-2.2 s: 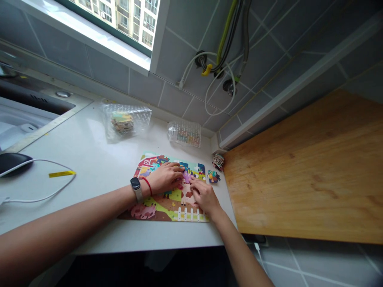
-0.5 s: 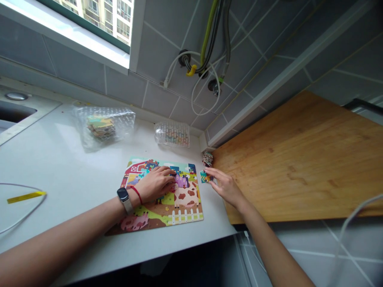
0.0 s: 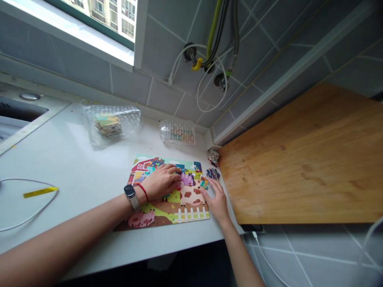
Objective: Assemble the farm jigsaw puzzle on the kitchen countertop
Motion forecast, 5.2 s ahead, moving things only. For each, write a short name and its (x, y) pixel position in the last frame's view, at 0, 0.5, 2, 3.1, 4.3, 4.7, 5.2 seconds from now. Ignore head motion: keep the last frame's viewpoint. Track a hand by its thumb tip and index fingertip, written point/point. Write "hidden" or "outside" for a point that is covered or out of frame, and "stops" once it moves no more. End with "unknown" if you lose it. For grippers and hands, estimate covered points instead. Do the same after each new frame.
teal puzzle piece with yellow leaf pattern: (204, 183) (202, 184) (191, 170) (198, 200) stops
right hand: (205, 188)/(205, 179) (205, 189)/(204, 184) (193, 173)/(192, 167) (192, 184)/(189, 182) (214, 154)/(211, 157) (230, 169)/(221, 164) (233, 175)/(224, 171)

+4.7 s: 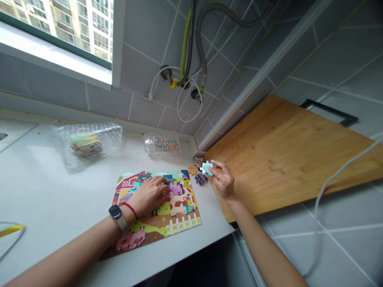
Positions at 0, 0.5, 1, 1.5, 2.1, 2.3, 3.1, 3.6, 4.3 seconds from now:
light blue puzzle piece with white rabbit ears: (207, 167) (208, 174) (171, 213) stops
teal puzzle piece with dark markings: hidden hidden hidden (139, 192) (138, 195) (138, 195) (135, 216) (199, 203) (200, 203)
dark teal puzzle piece: hidden hidden hidden (152, 210) (152, 210) (152, 210) (142, 214) (135, 216) (156, 221)
left hand: (169, 194)/(169, 192) (170, 194)/(169, 192) (150, 160)/(161, 173) (142, 196)/(148, 186) (134, 200)/(144, 188) (133, 199)/(142, 188) (126, 229)/(134, 211) (133, 223)/(140, 210) (152, 226)/(164, 221)
right hand: (214, 172)/(206, 169) (217, 178)/(208, 175) (185, 217)/(170, 213) (188, 216)/(180, 210) (186, 217)/(179, 213) (187, 216)/(180, 212) (136, 229)/(135, 217) (199, 209)/(200, 200) (170, 224)/(168, 220)

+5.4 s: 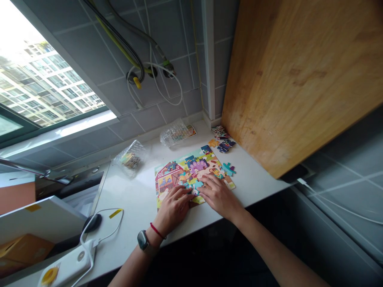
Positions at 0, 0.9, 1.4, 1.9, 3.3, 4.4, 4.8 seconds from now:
red and teal puzzle piece: hidden hidden hidden hidden hidden (200, 145) (210, 138)
left hand: (189, 199)/(195, 197) (188, 197)/(193, 195) (185, 179)/(186, 171) (178, 178)/(181, 170) (165, 168)/(169, 164) (167, 169)/(173, 167) (161, 169)/(168, 167)
right hand: (201, 194)/(197, 191) (203, 191)/(196, 186) (204, 188)/(198, 185) (203, 190)/(196, 189) (212, 143)/(207, 143) (198, 141)/(200, 139) (210, 141)/(205, 136)

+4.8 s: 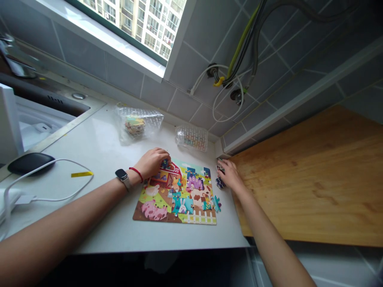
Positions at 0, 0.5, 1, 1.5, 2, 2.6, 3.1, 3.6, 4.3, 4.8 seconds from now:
left hand: (162, 160)/(169, 162) (169, 166)/(172, 161) (167, 169)/(178, 172) (170, 167)/(177, 166) (167, 168)/(177, 168) (173, 170)/(177, 170) stops
right hand: (218, 170)/(215, 162) (176, 190)/(176, 178) (176, 188)/(175, 177) (172, 185)/(171, 177) (172, 185)/(171, 178) (176, 185)/(176, 184) (172, 186)/(175, 186) (175, 183)/(174, 183) (184, 186)/(186, 187) (229, 182)/(227, 179)

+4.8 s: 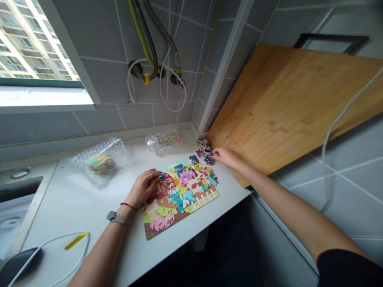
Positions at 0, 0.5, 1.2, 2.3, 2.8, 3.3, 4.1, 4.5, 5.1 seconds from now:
light blue puzzle piece with white rabbit ears: (187, 199) (187, 199) (187, 199) (188, 192) (187, 194) (187, 194) (187, 191) (185, 190) (181, 193)
purple and teal puzzle piece: hidden hidden (199, 161) (192, 205) (191, 207) (190, 207) (191, 203) (188, 203) (184, 205)
left hand: (158, 179)/(162, 176) (158, 178)/(162, 177) (161, 179)/(162, 177) (187, 212)/(186, 204) (187, 211)/(184, 204) (185, 211)/(185, 202) (185, 209)/(183, 200) (181, 202)/(182, 200) (172, 190)/(176, 189)
right hand: (213, 157)/(212, 155) (199, 143)/(202, 137) (202, 169)/(200, 163) (197, 212)/(191, 209) (199, 212)/(190, 208) (194, 217)/(187, 208) (195, 211)/(190, 205) (192, 212)/(185, 207) (192, 214)/(184, 206)

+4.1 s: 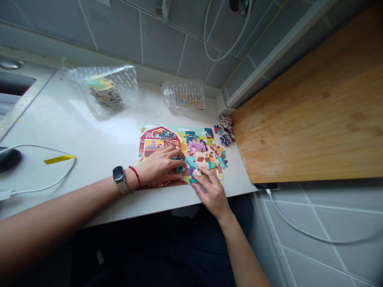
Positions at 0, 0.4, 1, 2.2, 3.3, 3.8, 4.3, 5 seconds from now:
light blue puzzle piece with white rabbit ears: (190, 161) (189, 159) (185, 160) stops
dark teal puzzle piece: (179, 168) (178, 164) hidden hidden (172, 174) stops
purple and teal puzzle piece: (193, 174) (190, 172) (186, 173) (185, 172) (185, 172) (185, 172) hidden hidden
teal, purple and white puzzle piece: hidden hidden hidden hidden (225, 120) (203, 150) (177, 164) (179, 166)
left hand: (184, 177)/(186, 168) (183, 169)/(184, 167) (179, 152)/(182, 153) (177, 155)/(176, 169) (173, 147)/(175, 163) (170, 143)/(175, 159) (166, 136)/(175, 148) (171, 140)/(176, 150)
right hand: (195, 184)/(191, 175) (191, 184)/(186, 175) (190, 185)/(184, 174) (225, 151)/(220, 149) (228, 127)/(227, 118) (209, 157)/(204, 140) (179, 183)/(173, 171) (181, 180)/(176, 170)

